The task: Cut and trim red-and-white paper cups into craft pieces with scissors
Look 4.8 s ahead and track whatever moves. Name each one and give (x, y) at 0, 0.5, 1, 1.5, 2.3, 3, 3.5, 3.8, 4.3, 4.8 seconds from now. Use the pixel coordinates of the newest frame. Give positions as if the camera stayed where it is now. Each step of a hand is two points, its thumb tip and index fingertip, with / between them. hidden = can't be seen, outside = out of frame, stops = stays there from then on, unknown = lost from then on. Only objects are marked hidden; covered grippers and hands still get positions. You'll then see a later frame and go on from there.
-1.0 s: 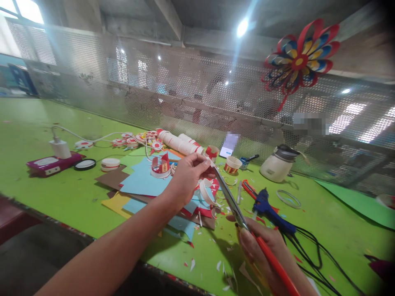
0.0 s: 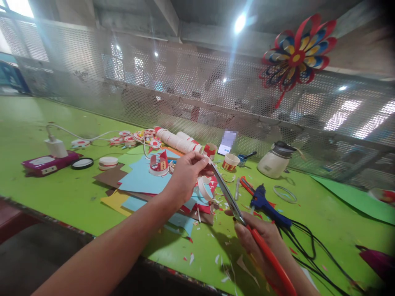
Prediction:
right hand: (234, 222)/(224, 217) (240, 226)/(226, 220) (241, 228)/(225, 221) (241, 226)/(224, 221) (238, 227)/(226, 224) (240, 227)/(229, 218) (237, 224)/(227, 217) (237, 223)/(226, 216) stops

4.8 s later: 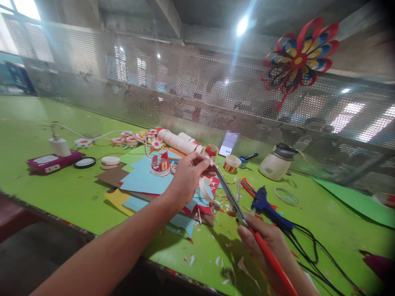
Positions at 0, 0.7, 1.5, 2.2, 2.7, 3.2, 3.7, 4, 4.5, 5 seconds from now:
small red-and-white paper cup piece: (210, 162) (211, 163) (209, 165) (209, 166) (208, 167) (208, 166) (208, 163) (211, 162) (217, 165) (218, 166)
right hand: (235, 224)/(226, 216) (237, 224)/(225, 217) (242, 229)/(228, 222) (242, 231)/(228, 222) (242, 233)/(228, 224) (240, 232)/(229, 222) (240, 231)/(229, 221) (241, 224)/(229, 218) stops

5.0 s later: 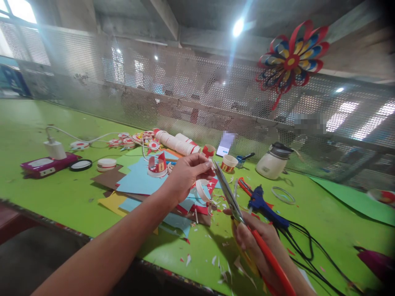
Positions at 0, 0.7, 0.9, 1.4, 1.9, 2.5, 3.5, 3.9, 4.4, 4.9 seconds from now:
small red-and-white paper cup piece: (212, 165) (208, 162) (207, 162) (207, 163) (207, 165) (199, 160) (208, 162) stops
left hand: (214, 164)/(211, 166) (209, 159)/(206, 162) (208, 159)/(206, 161) (208, 162)/(205, 164) (208, 163)/(204, 165) (200, 158)/(197, 160) (209, 159)/(207, 158) (207, 159)/(204, 156) (207, 160)/(205, 158) (208, 161)/(206, 163)
right hand: (236, 222)/(224, 215) (234, 223)/(221, 217) (232, 225)/(219, 221) (234, 227)/(220, 222) (234, 228)/(220, 222) (233, 228)/(219, 224) (235, 221)/(223, 215) stops

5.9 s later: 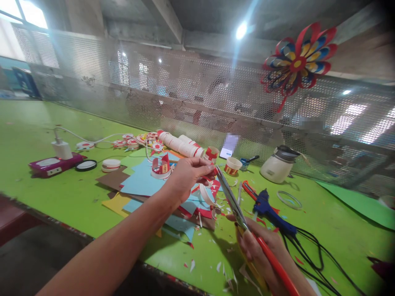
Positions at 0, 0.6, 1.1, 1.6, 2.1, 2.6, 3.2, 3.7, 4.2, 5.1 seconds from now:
large scissors with red and yellow handles: (244, 225) (244, 226) (244, 226) (244, 226) (245, 226) (245, 226) (242, 226) (241, 227) (244, 214) (241, 220)
small red-and-white paper cup piece: (214, 170) (214, 171) (214, 171) (214, 170) (214, 171) (214, 171) (215, 171) (216, 170) (197, 169) hidden
left hand: (215, 168)/(214, 169) (216, 168)/(213, 169) (216, 168)/(214, 170) (216, 168)/(214, 170) (216, 168)/(213, 170) (215, 168)/(213, 171) (217, 166)/(213, 169) (217, 166)/(212, 168) (195, 169)/(192, 168) (183, 182)/(179, 184)
right hand: (241, 229)/(228, 221) (239, 229)/(226, 218) (239, 229)/(227, 220) (240, 229)/(227, 221) (240, 229)/(226, 220) (240, 228)/(227, 220) (236, 227)/(226, 224) (232, 227)/(225, 222) (237, 220)/(230, 219) (232, 224)/(226, 214)

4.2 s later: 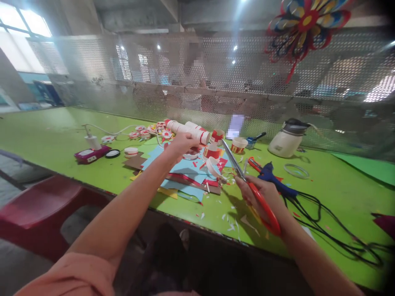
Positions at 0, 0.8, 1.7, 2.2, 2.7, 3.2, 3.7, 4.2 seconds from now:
large scissors with red and yellow handles: (243, 178) (241, 183) (238, 186) (235, 182) (238, 180) (242, 181) (240, 183) (254, 178)
red-and-white paper cup strip: hidden hidden hidden hidden (209, 144) (212, 144) (211, 145) (241, 192)
left hand: (200, 147)/(197, 146) (192, 161)/(188, 163) (193, 163)/(192, 163) (196, 166)/(194, 164) (209, 142)/(209, 144) (211, 140)/(213, 143) (211, 143)/(210, 144) (238, 188)/(241, 187)
right hand: (236, 182)/(232, 184) (232, 185)/(229, 181) (229, 188)/(226, 182) (230, 187)/(227, 184) (237, 188)/(230, 180) (241, 190)/(234, 179) (231, 188)/(228, 182) (242, 180)/(238, 179)

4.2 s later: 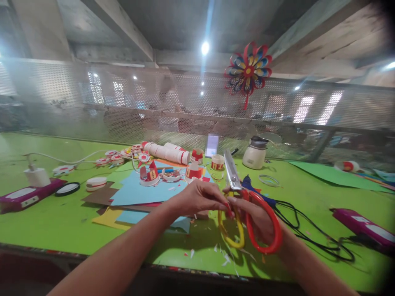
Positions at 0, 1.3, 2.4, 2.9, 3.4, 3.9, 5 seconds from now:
large scissors with red and yellow handles: (238, 194) (239, 189) (240, 190) (227, 199) (226, 203) stops
red-and-white paper cup strip: (230, 211) (227, 205) (222, 196) (191, 160) stops
left hand: (225, 207)/(229, 205) (228, 206)/(228, 204) (227, 191)/(224, 198) (192, 157)/(192, 159) (190, 156)/(190, 158) (192, 157)/(191, 160) (192, 157)/(192, 161)
right hand: (228, 197)/(223, 198) (232, 204)/(224, 182) (227, 195)/(227, 182) (226, 202)/(217, 203) (217, 206)/(215, 197) (220, 207)/(212, 198) (221, 206)/(213, 204)

